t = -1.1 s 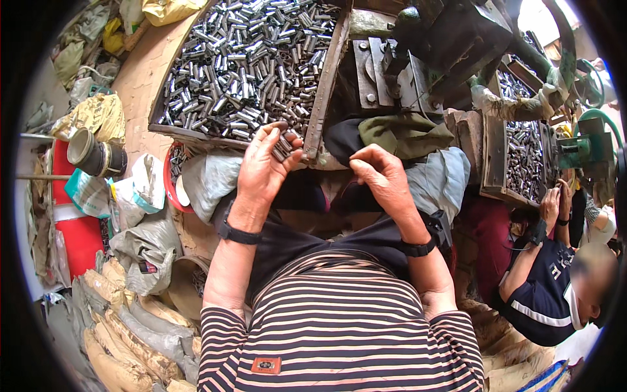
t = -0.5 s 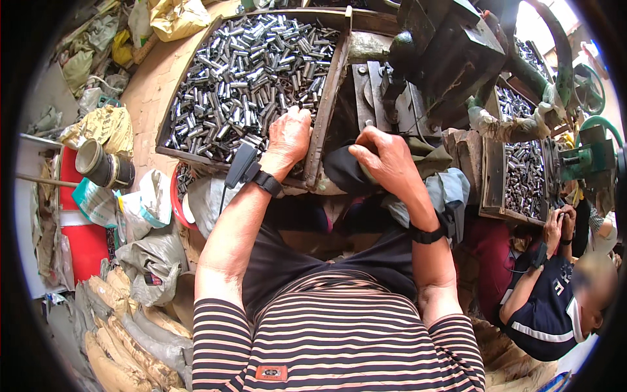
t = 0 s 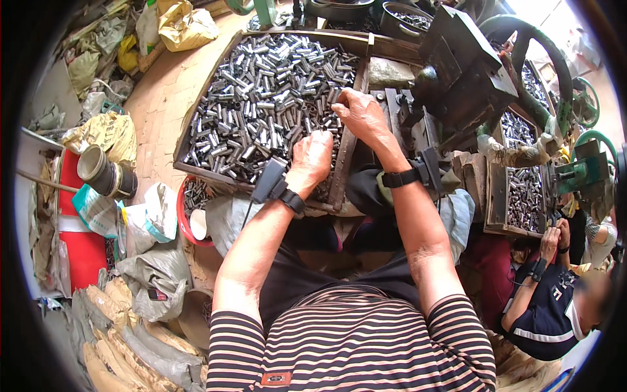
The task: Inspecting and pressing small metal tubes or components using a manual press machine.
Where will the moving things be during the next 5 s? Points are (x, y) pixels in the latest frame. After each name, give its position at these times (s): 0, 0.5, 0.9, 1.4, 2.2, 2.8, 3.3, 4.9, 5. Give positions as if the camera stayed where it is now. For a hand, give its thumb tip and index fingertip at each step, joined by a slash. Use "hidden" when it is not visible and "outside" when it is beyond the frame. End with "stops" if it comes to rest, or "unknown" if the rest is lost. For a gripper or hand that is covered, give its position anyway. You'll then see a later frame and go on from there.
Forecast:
shiny small metal tube: hidden (308, 65) (318, 120) (374, 178) (408, 208) (402, 212) (372, 135) (391, 113) (391, 113)
handful of dark metal pins: hidden hidden (287, 174) (344, 195) (382, 217) hidden hidden hidden hidden
cloth-wrapped press handle: (519, 155) (519, 155) (519, 155) (519, 155) (519, 155) (519, 155) (524, 152) (548, 139) (546, 138)
left hand: (327, 147)/(324, 142) (299, 154)/(301, 152) (286, 158)/(290, 155) (346, 174)/(353, 169) (392, 202)/(395, 197) (398, 210)/(399, 207) (366, 133)/(364, 130) (386, 107)/(383, 107) (387, 107)/(385, 109)
right hand: (334, 107)/(341, 104) (302, 89)/(310, 78) (321, 120)/(327, 117) (385, 177)/(385, 177) (421, 206)/(419, 208) (409, 215)/(407, 215) (533, 159)/(532, 148) (537, 122)/(535, 125) (536, 122)/(535, 124)

